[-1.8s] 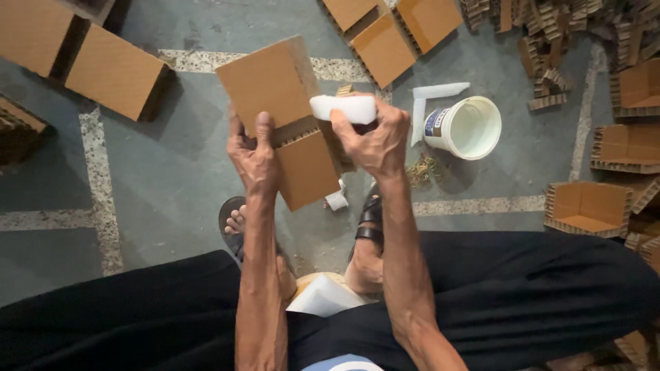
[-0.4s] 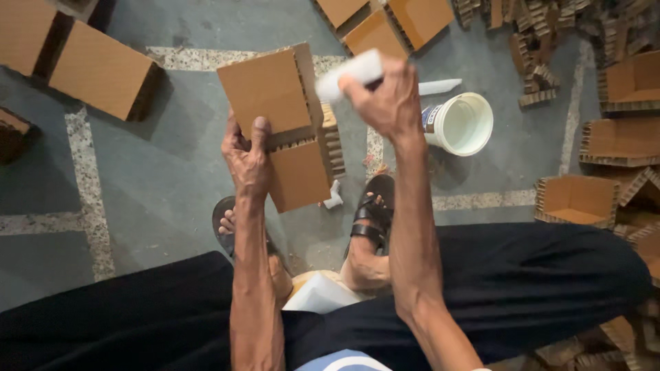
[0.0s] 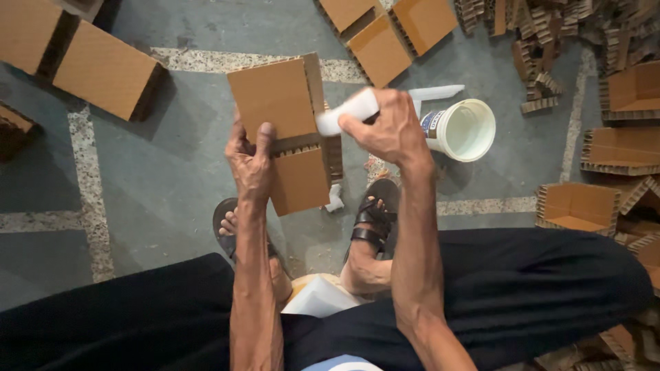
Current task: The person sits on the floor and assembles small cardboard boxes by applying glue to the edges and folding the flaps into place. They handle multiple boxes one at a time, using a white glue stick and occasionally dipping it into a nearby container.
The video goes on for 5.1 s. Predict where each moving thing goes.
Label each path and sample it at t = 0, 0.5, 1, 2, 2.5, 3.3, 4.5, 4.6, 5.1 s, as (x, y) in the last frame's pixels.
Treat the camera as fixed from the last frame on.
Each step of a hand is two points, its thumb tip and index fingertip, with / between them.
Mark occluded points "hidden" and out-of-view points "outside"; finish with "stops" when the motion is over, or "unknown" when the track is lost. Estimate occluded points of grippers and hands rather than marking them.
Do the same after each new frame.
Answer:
white foam glue applicator: (348, 111) (351, 86) (385, 134) (477, 136) (345, 114) (348, 103) (478, 123) (496, 119) (394, 119)
three-panel honeycomb cardboard piece: (290, 134) (292, 128) (270, 111) (257, 80) (280, 91) (269, 94) (286, 103) stops
left hand: (267, 121)/(259, 102) (269, 121)/(262, 103) (218, 111)/(231, 93) (225, 119)/(236, 94) (272, 123)/(272, 106) (267, 125)/(270, 106) (259, 149)/(239, 154) (261, 151)/(244, 156) (273, 146)/(255, 157)
right hand: (344, 113)/(349, 105) (347, 95)/(355, 83) (386, 139)/(386, 134) (488, 128)/(489, 141) (345, 115)/(353, 107) (345, 107)/(352, 102) (475, 125)/(489, 125) (489, 117)/(499, 119) (393, 121)/(395, 121)

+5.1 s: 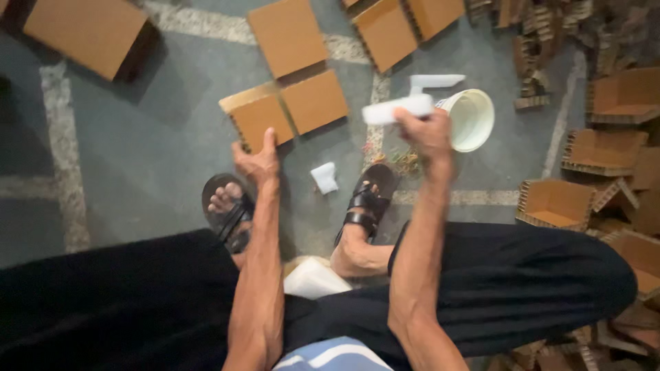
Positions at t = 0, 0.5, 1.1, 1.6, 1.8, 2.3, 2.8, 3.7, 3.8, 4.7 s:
white foam glue applicator: (398, 109) (302, 119) (298, 103) (317, 96) (299, 90) (286, 41) (287, 51) (498, 111) (489, 116) (450, 118)
three-panel honeycomb cardboard piece: (289, 82) (282, 85) (282, 86) (288, 100) (286, 104) (287, 107) (287, 106) (268, 72) stops
left hand: (270, 130)/(250, 140) (272, 130)/(253, 142) (274, 131)/(256, 142) (278, 143)/(259, 144) (279, 148)/(262, 151) (278, 149)/(263, 149) (279, 148)/(262, 148) (219, 75)/(182, 29) (230, 81)/(178, 63) (289, 144)/(274, 119)
right hand: (397, 111)/(399, 112) (296, 123)/(304, 112) (292, 104)/(303, 104) (310, 99)/(317, 94) (292, 91)/(299, 87) (282, 41)/(288, 39) (282, 54)/(285, 48) (489, 109)/(501, 109) (482, 115)/(497, 113) (456, 115)/(450, 118)

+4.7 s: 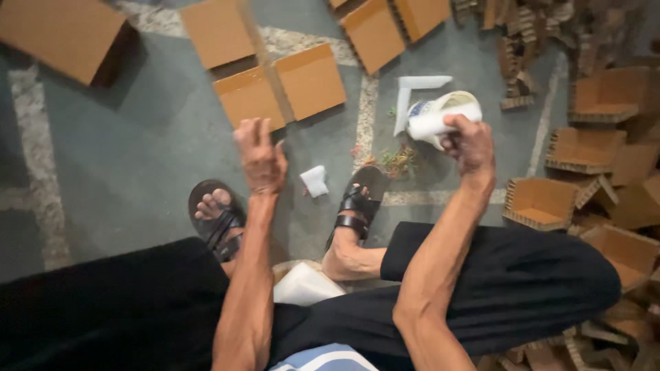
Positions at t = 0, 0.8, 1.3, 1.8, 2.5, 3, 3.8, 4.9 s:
white foam glue applicator: (443, 121) (299, 77) (296, 61) (314, 79) (330, 107) (324, 60) (432, 87) (457, 126)
three-panel honeycomb cardboard piece: (263, 70) (263, 70) (263, 70) (263, 70) (263, 70) (241, 41) (285, 17) (285, 17)
three-panel honeycomb cardboard piece: (60, 33) (60, 33) (60, 33) (60, 33) (60, 33) (60, 33) (37, 23) (222, 101)
left hand: (280, 146)/(265, 121) (275, 153)/(275, 126) (275, 152)/(274, 125) (276, 152)/(274, 125) (275, 143)/(269, 121) (268, 127)/(245, 103) (130, 69)/(21, 6) (190, 107)/(164, 96)
right hand: (449, 118)/(443, 121) (294, 80)/(299, 81) (288, 68)/(293, 65) (307, 87)/(310, 80) (322, 109)/(331, 108) (313, 65)/(330, 47) (428, 87)/(430, 83) (470, 118)/(468, 128)

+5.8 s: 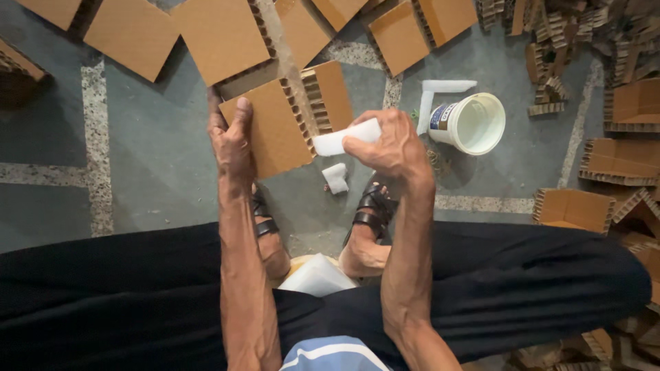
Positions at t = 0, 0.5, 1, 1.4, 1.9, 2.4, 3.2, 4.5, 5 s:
white foam glue applicator: (346, 137) (337, 113) (334, 80) (360, 156) (485, 121) (484, 126) (367, 67) (381, 95) (396, 118)
three-panel honeycomb cardboard piece: (266, 88) (264, 83) (271, 86) (271, 77) (300, 80) (282, 92) (312, 101) (375, 89) (378, 108)
left hand: (243, 101)/(220, 75) (239, 103)/(221, 73) (241, 104)/(228, 76) (233, 102)/(216, 74) (249, 103)/(244, 79) (237, 96)/(249, 92) (275, 102)/(267, 72) (281, 99)/(288, 86) (297, 101)/(299, 79)
right hand: (349, 141)/(354, 129) (343, 120)/(342, 104) (335, 86)/(336, 76) (368, 154)/(369, 141) (480, 120)/(496, 118) (486, 119)/(490, 131) (363, 63)/(375, 64) (382, 90)/(387, 88) (397, 114)/(401, 114)

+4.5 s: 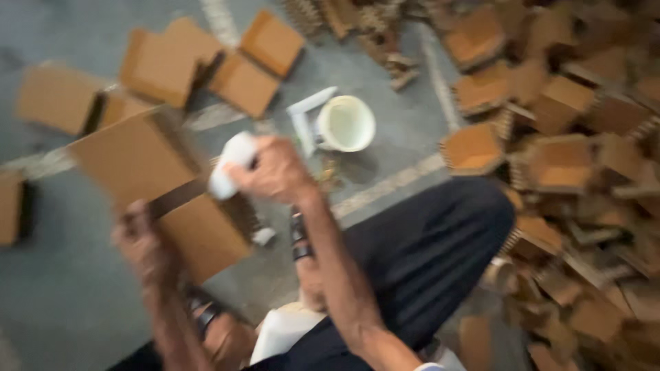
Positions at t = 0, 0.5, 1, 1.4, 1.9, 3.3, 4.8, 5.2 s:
white foam glue applicator: (233, 165) (251, 180) (248, 156) (226, 109) (385, 122) (178, 146) (351, 125) (358, 118)
three-panel honeycomb cardboard piece: (170, 194) (196, 199) (199, 201) (209, 203) (153, 204) (151, 190) (152, 211) (216, 190)
left hand: (152, 211)/(155, 196) (162, 209)/(159, 187) (163, 209)/(166, 186) (167, 209)/(170, 191) (89, 238)/(115, 203) (172, 221)/(160, 204) (138, 251)/(130, 237) (193, 233)/(187, 229)
right hand: (229, 163)/(237, 156) (246, 178)/(255, 173) (248, 167)/(257, 162) (226, 128)/(243, 116) (371, 122)/(375, 118) (167, 152)/(178, 134) (344, 124)/(353, 112) (353, 119)/(365, 108)

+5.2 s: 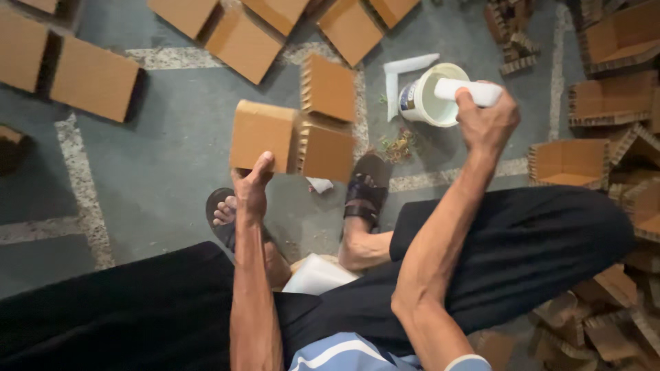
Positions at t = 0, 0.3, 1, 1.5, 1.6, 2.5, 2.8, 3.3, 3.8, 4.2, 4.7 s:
white foam glue applicator: (467, 93) (458, 100) (455, 96) (321, 124) (310, 129) (304, 130) (312, 119) (286, 99) (286, 81) (305, 94) (309, 115)
three-panel honeycomb cardboard piece: (297, 124) (292, 136) (283, 138) (287, 112) (287, 110) (286, 109) (292, 113) (293, 128) (294, 127) (285, 125) (283, 124)
left hand: (265, 157)/(260, 152) (260, 167)/(230, 169) (255, 176)/(237, 184) (273, 156)/(264, 171) (273, 154)/(262, 170) (279, 152)/(265, 168) (283, 158)/(260, 165) (283, 169)/(270, 172) (283, 167)/(269, 171) (260, 152)/(243, 144) (251, 136)/(230, 120)
right hand: (463, 92)/(479, 85) (453, 99)/(469, 99) (456, 90)/(461, 99) (320, 122)/(327, 118) (304, 131)/(313, 123) (299, 132)/(308, 132) (304, 126)/(309, 121) (279, 97)/(283, 93) (280, 89)/(288, 84) (296, 99)/(303, 99) (309, 119)/(314, 115)

